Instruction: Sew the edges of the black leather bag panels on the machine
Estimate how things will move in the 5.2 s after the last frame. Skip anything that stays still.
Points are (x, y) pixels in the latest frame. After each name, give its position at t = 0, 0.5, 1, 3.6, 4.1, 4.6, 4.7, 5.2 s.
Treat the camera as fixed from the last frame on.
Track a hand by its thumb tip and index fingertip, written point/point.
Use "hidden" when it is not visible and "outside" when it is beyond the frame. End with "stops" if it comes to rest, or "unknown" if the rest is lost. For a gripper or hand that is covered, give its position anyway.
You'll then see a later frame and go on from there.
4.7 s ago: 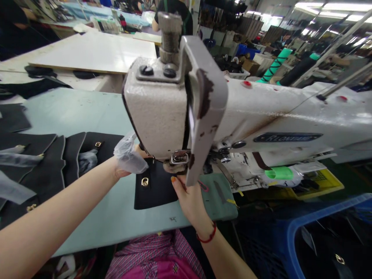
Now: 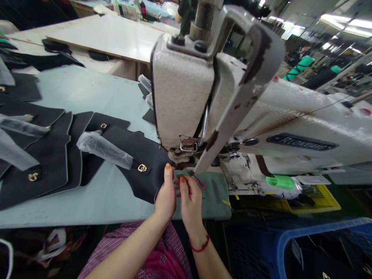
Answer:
black leather bag panel with wrapped handle: (129, 161) (131, 156) (119, 167) (126, 160) (112, 163) (117, 159) (119, 158) (122, 182)
left hand: (172, 169)/(177, 175) (137, 176)/(142, 148) (151, 184)/(162, 156) unknown
right hand: (182, 179)/(176, 180) (163, 167)/(164, 182) (168, 171)/(170, 187) (175, 159)/(166, 173) (174, 160)/(168, 174) (177, 177)/(168, 192) (175, 182)/(165, 198) (172, 185)/(164, 203)

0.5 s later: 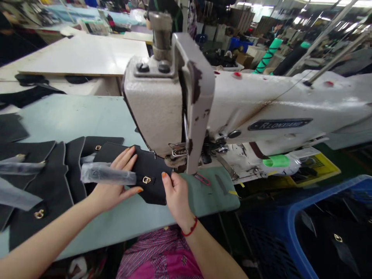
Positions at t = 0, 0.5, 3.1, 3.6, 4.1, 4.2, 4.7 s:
black leather bag panel with wrapped handle: (131, 170) (122, 184) (127, 176) (114, 182) (119, 177) (120, 176) (128, 197)
left hand: (142, 188)/(141, 161) (157, 193)/(161, 164) unknown
right hand: (165, 174)/(169, 188) (170, 176)/(176, 191) (174, 164)/(169, 178) (173, 165)/(171, 179) (180, 179)/(175, 196) (178, 185)/(174, 202) (177, 189)/(173, 207)

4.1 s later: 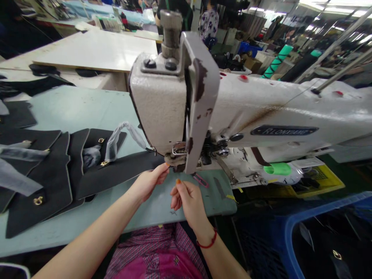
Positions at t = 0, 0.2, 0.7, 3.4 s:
black leather bag panel with wrapped handle: (118, 171) (120, 170) (126, 192) (167, 219)
right hand: (178, 179)/(172, 195) (176, 185)/(170, 201) (175, 188)/(169, 206) (172, 171)/(178, 183)

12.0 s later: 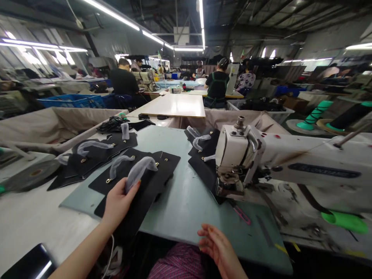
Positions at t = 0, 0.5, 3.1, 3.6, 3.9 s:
black leather bag panel with wrapped handle: (137, 188) (169, 232) (183, 193) stops
left hand: (137, 185)/(135, 185) (160, 219)/(170, 219) unknown
right hand: (210, 228)/(204, 226) (209, 241)/(202, 246) unknown

